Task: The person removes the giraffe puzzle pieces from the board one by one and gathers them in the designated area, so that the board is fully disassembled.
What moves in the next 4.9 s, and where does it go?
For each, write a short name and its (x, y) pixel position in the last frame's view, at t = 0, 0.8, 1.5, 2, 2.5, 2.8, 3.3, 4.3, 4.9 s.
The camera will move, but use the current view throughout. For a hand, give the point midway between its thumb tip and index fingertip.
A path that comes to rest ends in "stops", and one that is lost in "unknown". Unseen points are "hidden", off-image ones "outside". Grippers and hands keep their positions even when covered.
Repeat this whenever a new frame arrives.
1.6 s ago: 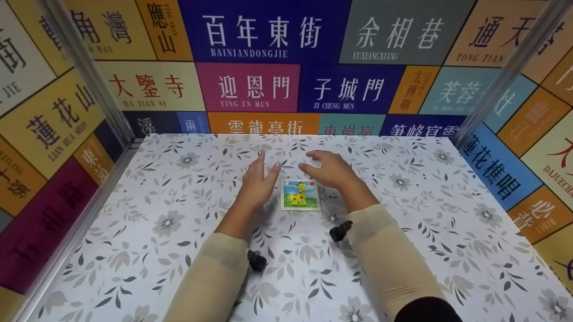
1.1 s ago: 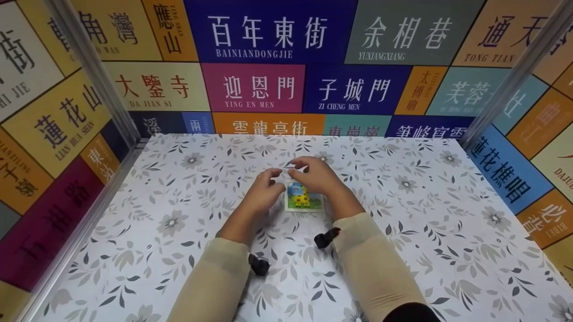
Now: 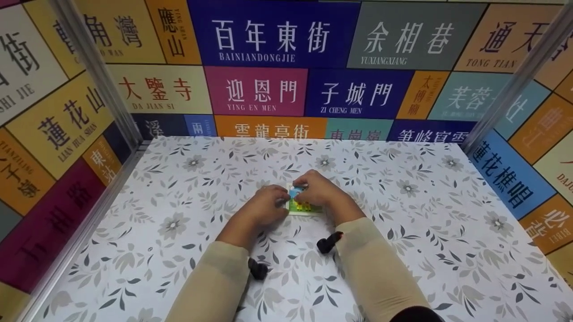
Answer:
light blue sky corner puzzle piece: (295, 192) (294, 191) (296, 190) (295, 189) (302, 182) (322, 179) (328, 181) hidden hidden
right hand: (300, 187) (300, 187) (301, 186) (302, 185) (310, 176) (331, 172) (338, 175) (312, 174) (301, 181)

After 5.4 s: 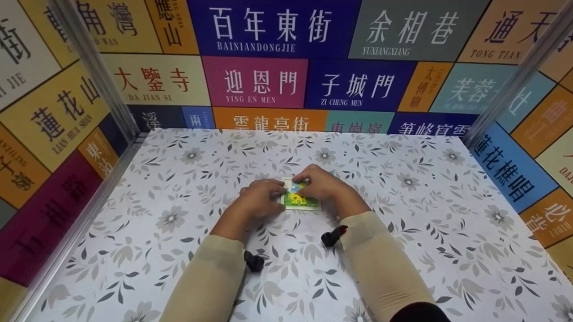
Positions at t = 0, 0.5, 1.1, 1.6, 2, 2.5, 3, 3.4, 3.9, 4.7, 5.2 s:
giraffe head puzzle piece: hidden (302, 185) (302, 183) (322, 168) (345, 169) (343, 175) (343, 175) hidden hidden hidden hidden
right hand: (301, 183) (301, 181) (305, 180) (327, 164) (349, 165) (349, 170) (349, 169) (330, 166) (312, 171) (312, 186) (312, 182)

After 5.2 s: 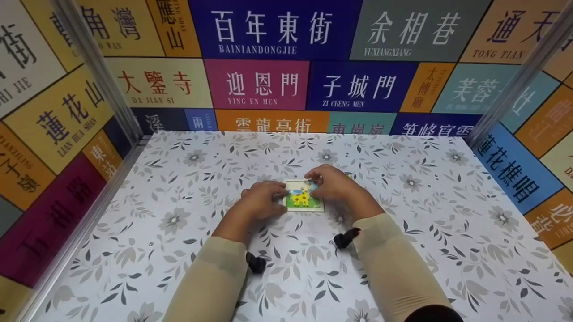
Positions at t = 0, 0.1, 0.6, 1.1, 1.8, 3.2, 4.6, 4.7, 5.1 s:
sky puzzle piece with red mark: (313, 184) (313, 184) (313, 183) (321, 173) (361, 168) hidden (358, 177) stops
right hand: (314, 184) (315, 182) (318, 180) (328, 167) (369, 164) (348, 163) (296, 188) stops

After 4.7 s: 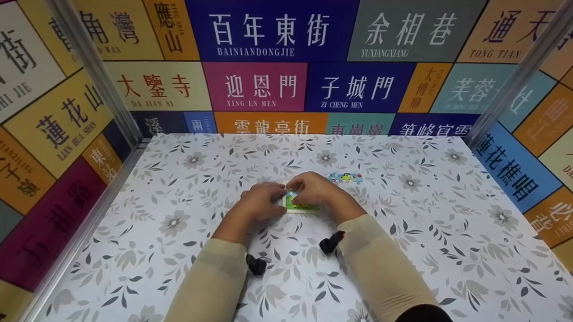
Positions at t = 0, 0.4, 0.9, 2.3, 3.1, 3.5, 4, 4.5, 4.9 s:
blue and green left-edge puzzle piece: (292, 196) (292, 196) (292, 195) (317, 177) (331, 185) (330, 187) hidden hidden hidden
right hand: (295, 191) (296, 193) (296, 192) (324, 172) (337, 181) (338, 183) (331, 181) (307, 182) (305, 190)

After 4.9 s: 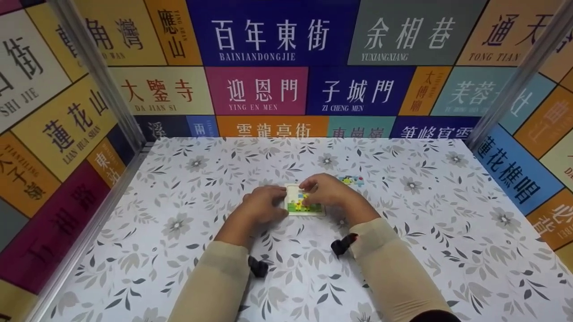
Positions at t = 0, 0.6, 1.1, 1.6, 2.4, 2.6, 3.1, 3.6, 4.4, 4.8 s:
yellow giraffe body puzzle piece: (304, 199) (303, 200) (304, 199) (304, 196) (326, 188) (341, 188) (347, 190) (347, 190) hidden hidden
right hand: (307, 192) (307, 194) (308, 194) (310, 194) (334, 182) (348, 181) (355, 186) (354, 186) (331, 184) (314, 187)

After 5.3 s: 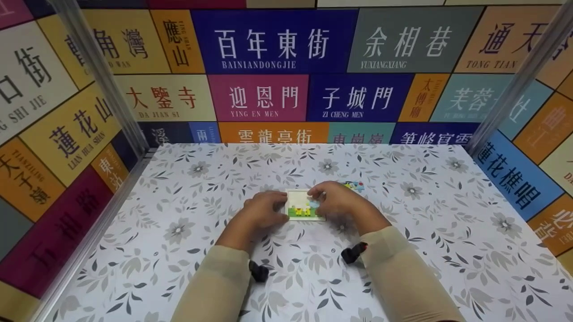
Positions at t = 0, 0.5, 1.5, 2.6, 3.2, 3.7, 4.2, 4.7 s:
blue and green right-edge puzzle piece: (314, 205) (314, 205) (315, 200) (360, 191) stops
right hand: (318, 200) (320, 202) (321, 195) (366, 187) (367, 191) (364, 186) (326, 191) (300, 194)

